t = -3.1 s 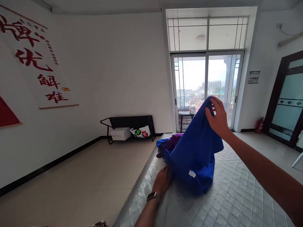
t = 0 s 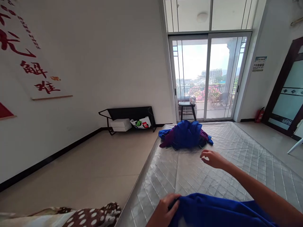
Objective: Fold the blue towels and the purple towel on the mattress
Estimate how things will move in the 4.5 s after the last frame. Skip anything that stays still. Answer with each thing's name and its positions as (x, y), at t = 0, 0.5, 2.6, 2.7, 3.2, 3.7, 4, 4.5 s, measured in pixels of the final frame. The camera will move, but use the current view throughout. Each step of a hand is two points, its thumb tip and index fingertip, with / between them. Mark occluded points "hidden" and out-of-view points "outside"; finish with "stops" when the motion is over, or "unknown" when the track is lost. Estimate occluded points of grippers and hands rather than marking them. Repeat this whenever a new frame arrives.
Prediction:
blue towel: (218, 211) (217, 209) (206, 143) (211, 149) (214, 183) (216, 193) stops
left hand: (179, 200)/(184, 198) (174, 188)/(171, 190) unknown
right hand: (201, 159)/(197, 155) outside/(253, 225) (299, 136)/(290, 137) (295, 150)/(286, 150) (290, 197)/(286, 200) (284, 200)/(277, 202) (208, 174)/(204, 166) (229, 163)/(228, 156)

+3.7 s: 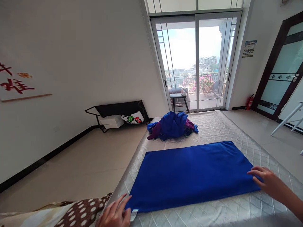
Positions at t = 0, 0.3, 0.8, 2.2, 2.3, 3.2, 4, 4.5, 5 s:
right hand: (248, 173)/(244, 175) (189, 159)/(187, 152) (210, 148)/(211, 142) (193, 154)/(194, 146) (207, 150)/(208, 143) (188, 163)/(192, 153) (240, 162)/(241, 153) (191, 155)/(191, 148) (226, 144)/(228, 139)

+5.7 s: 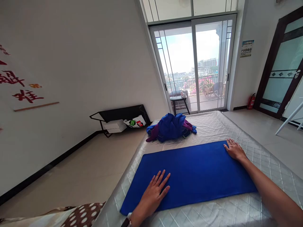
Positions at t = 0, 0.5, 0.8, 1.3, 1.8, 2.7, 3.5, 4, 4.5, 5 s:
right hand: (224, 144)/(226, 139) (224, 144)/(226, 139) (224, 144)/(226, 139) (224, 144)/(226, 138) (179, 158)/(180, 150) (226, 143)/(228, 139) (215, 147)/(216, 142) (216, 154)/(216, 146) (240, 161)/(239, 153) (231, 140)/(230, 140)

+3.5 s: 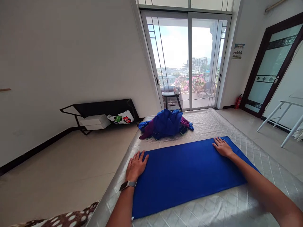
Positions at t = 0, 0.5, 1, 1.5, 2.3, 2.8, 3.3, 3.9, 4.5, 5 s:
blue towel: (188, 172) (188, 172) (188, 172) (190, 171) (189, 169) (187, 171) (186, 171) (185, 170) (177, 172) (166, 179)
left hand: (145, 158)/(143, 151) (145, 158)/(143, 151) (145, 158)/(143, 151) (144, 159)/(144, 153) (157, 151)/(154, 147) (259, 182)/(257, 175) (255, 178)/(253, 178) (244, 169)/(244, 168) (186, 184)/(185, 176) unknown
right hand: (212, 143)/(212, 138) (214, 149)/(213, 142) (235, 155)/(234, 148) (226, 136)/(225, 136) (226, 135)/(225, 136) (226, 135)/(225, 136) (226, 135)/(225, 136) (226, 135)/(225, 136) (189, 132)/(185, 132) (138, 151)/(136, 153)

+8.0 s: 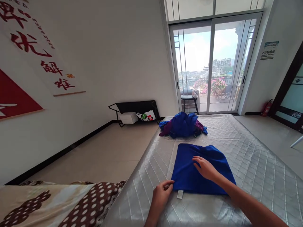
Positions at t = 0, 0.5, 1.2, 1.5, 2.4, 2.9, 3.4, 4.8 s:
blue towel: (201, 169) (200, 173) (202, 172) (203, 172) (222, 212) (202, 184) (198, 169) (199, 168)
left hand: (173, 183)/(175, 183) (168, 193)/(169, 191) (176, 150)/(177, 150) (170, 149)/(171, 147) (142, 167)/(140, 162) (173, 145)/(172, 145) (177, 146)/(178, 144) (195, 146)/(190, 142)
right hand: (195, 163)/(191, 160) (216, 148)/(212, 147) (217, 143)/(213, 141) (222, 145)/(221, 145) (300, 180)/(294, 176) (227, 146)/(221, 147) (217, 145)/(213, 144) (209, 149)/(212, 143)

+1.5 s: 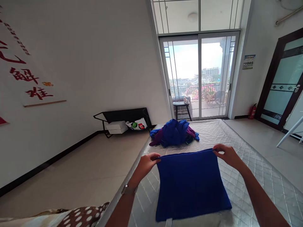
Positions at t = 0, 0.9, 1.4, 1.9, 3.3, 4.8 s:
blue towel: (192, 183) outside (191, 196) (190, 178) stops
left hand: (161, 159)/(162, 157) (125, 186)/(123, 179) (164, 155)/(163, 155) (168, 154)/(170, 152) (188, 153)/(183, 149) (202, 174)/(197, 164)
right hand: (213, 150)/(212, 150) (276, 181)/(271, 179) (217, 151)/(212, 153) (209, 150)/(205, 150) (202, 155)/(204, 149) (205, 168)/(207, 159)

